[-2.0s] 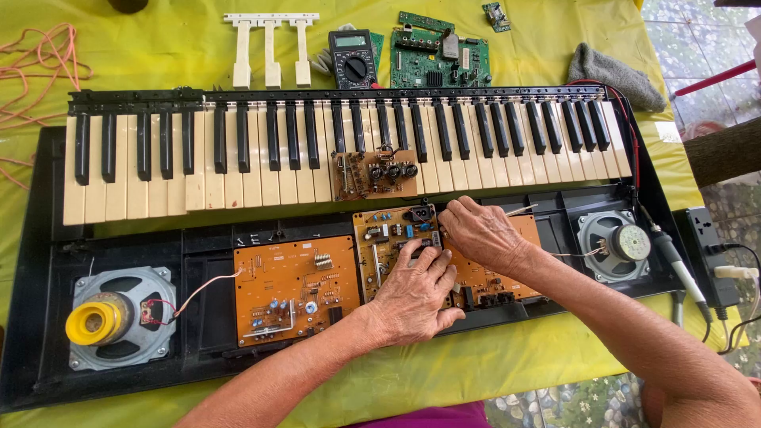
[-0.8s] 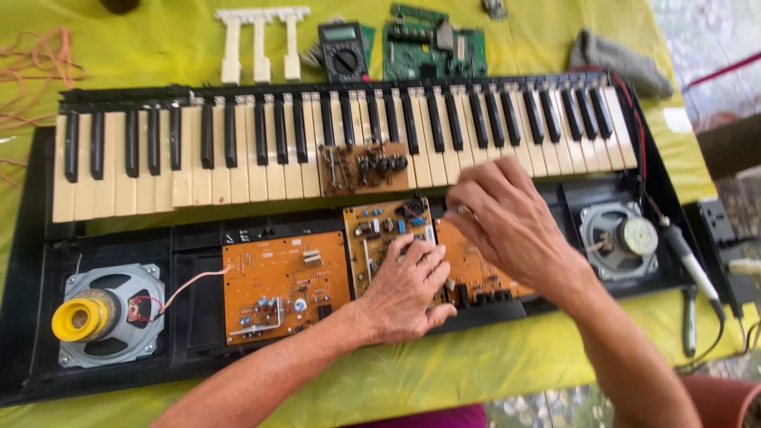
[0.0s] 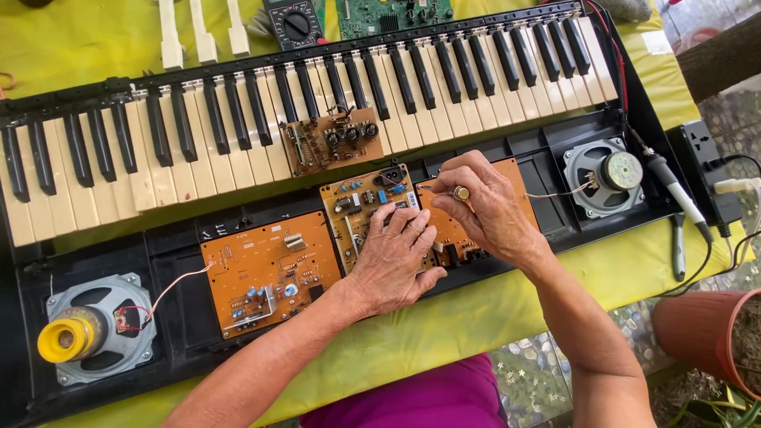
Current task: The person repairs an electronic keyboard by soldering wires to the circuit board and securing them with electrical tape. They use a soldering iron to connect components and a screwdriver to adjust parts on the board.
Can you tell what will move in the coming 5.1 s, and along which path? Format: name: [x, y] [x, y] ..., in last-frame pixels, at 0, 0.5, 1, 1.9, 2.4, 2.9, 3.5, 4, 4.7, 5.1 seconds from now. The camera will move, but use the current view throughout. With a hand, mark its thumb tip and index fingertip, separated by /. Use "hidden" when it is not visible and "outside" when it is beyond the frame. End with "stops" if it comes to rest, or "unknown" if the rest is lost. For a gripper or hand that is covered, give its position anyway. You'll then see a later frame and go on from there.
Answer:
small screwdriver with clear handle and gold cap: [452, 193] [452, 192] [459, 180] [443, 175] [437, 179] [433, 182] [433, 183] [429, 184] [431, 184] [437, 183]
left hand: [448, 270]/[431, 233] [448, 269]/[431, 232] [418, 215]/[423, 195] [440, 178]/[437, 178] [443, 183]/[429, 186] [447, 194]/[441, 179] [447, 202]/[434, 184] [448, 200]/[423, 186] [444, 193]/[435, 189] [438, 192]/[429, 188]
right hand: [434, 194]/[436, 187] [434, 195]/[440, 188] [433, 181]/[450, 172] [441, 167]/[443, 156] [439, 176]/[437, 167] [424, 187]/[430, 171] [418, 190]/[435, 170] [409, 192]/[416, 175] [424, 186]/[420, 174] [430, 184]/[425, 171]

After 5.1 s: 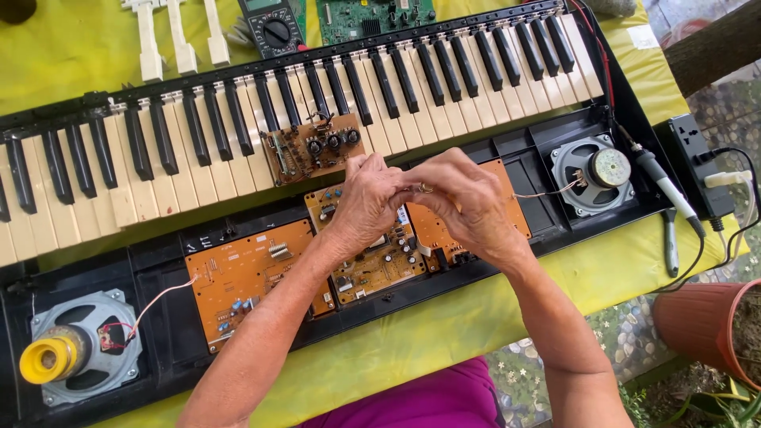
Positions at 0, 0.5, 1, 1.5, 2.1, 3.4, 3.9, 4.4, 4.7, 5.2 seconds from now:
small screwdriver with clear handle and gold cap: [419, 188] [414, 182] [417, 181] [429, 193] [552, 203] [495, 167] [491, 162] [481, 161] stops
left hand: [421, 196]/[413, 192] [419, 189]/[406, 194] [418, 191]/[409, 190] [426, 192]/[429, 184] [418, 237]/[429, 189] [408, 219]/[426, 207] [415, 216]/[433, 203] [411, 213]/[439, 197] stops
right hand: [409, 189]/[404, 177] [397, 185]/[407, 169] [395, 184]/[398, 173] [412, 197]/[415, 184] [549, 212]/[556, 196] [431, 168]/[437, 166] [431, 164]/[434, 175] [424, 174]/[426, 174] [422, 172]/[423, 172] [415, 179]/[422, 170]

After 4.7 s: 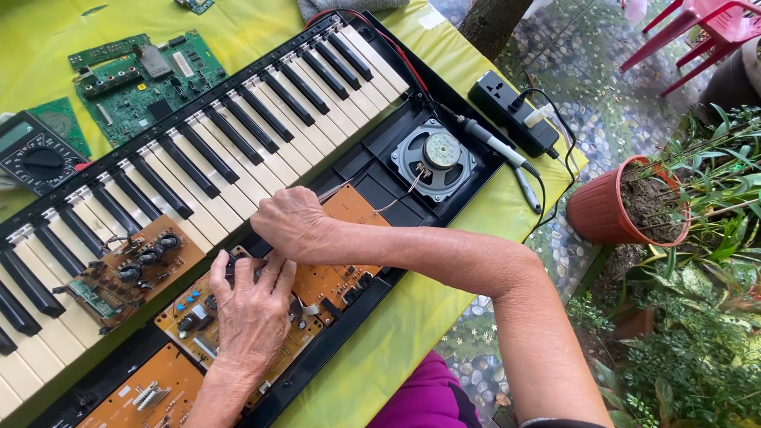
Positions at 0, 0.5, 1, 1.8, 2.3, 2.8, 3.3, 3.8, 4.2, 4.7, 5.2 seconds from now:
small screwdriver with clear handle and gold cap: [328, 193] [327, 191] [328, 190] [324, 185] [315, 176] [313, 180] stops
right hand: [278, 228]/[279, 227] [275, 238]/[277, 226] [277, 229]/[277, 226] [285, 228]/[288, 231] [283, 216]/[296, 228] [281, 224]/[293, 232] [283, 219]/[295, 233] [285, 224]/[295, 240] stops

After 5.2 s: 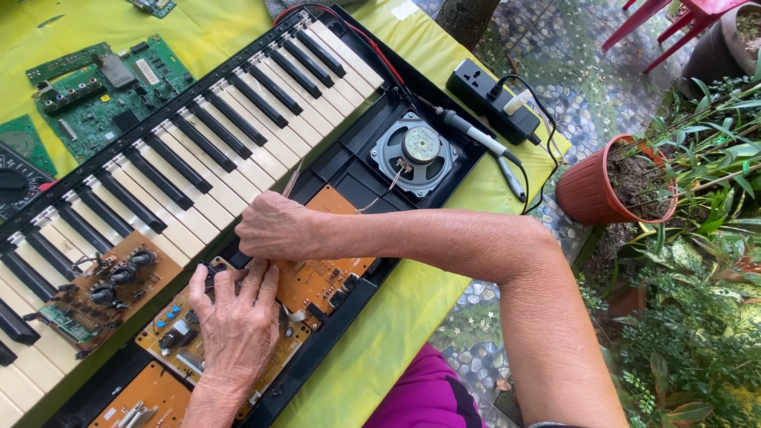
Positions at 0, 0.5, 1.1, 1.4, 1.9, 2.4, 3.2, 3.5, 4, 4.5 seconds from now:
small screwdriver with clear handle and gold cap: [290, 184] [285, 189] [286, 186] [286, 187] [286, 184] [296, 178] [251, 243] stops
left hand: [266, 295]/[270, 264] [266, 293]/[270, 265] [267, 293]/[270, 266] [267, 293]/[271, 266] [267, 294]/[271, 265] [267, 301]/[271, 265] [240, 288]/[242, 267] [222, 290]/[221, 265] [226, 292]/[224, 270] [234, 292]/[233, 268]
right hand: [264, 231]/[277, 245] [260, 233]/[274, 246] [259, 227]/[273, 243] [261, 226]/[273, 245] [260, 227]/[271, 244] [246, 230]/[253, 245] [230, 263]/[234, 247] [229, 263]/[233, 247] [231, 262]/[237, 247] [234, 258]/[239, 242]

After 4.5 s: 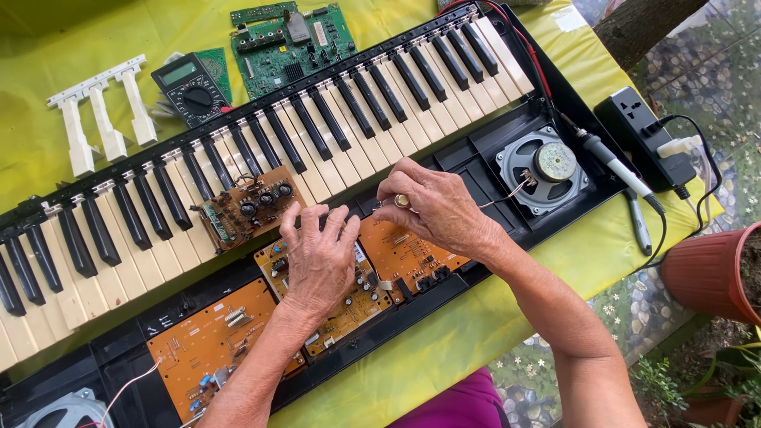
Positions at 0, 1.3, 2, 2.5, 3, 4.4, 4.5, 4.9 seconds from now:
small screwdriver with clear handle and gold cap: [394, 202] [409, 194] [411, 182] [412, 181] [385, 184] [402, 180] stops
left hand: [344, 243]/[353, 222] [363, 240]/[367, 218] [367, 242]/[371, 216] [365, 238]/[373, 211] [368, 236]/[364, 218] [371, 236]/[371, 209] [371, 237]/[371, 210] [367, 233]/[365, 207]
right hand: [375, 211]/[381, 199] [387, 197]/[391, 189] [389, 184]/[399, 181] [389, 189]/[401, 178] [367, 186]/[395, 180] [380, 182]/[395, 176] stops

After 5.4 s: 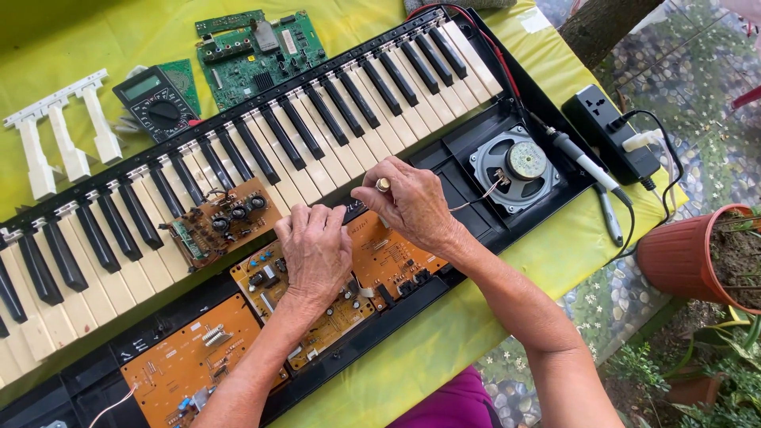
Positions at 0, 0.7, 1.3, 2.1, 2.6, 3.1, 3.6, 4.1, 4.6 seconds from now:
small screwdriver with clear handle and gold cap: [379, 188] [370, 186] [369, 185] [376, 182] [372, 182] [374, 182] [376, 181] [374, 182] [371, 205]
right hand: [356, 190]/[368, 188] [348, 187]/[365, 186] [347, 186]/[365, 185] [351, 183]/[368, 182] [349, 183]/[365, 183] [352, 183]/[370, 183] [351, 179]/[366, 179] [350, 183]/[368, 182] [341, 203]/[355, 198]

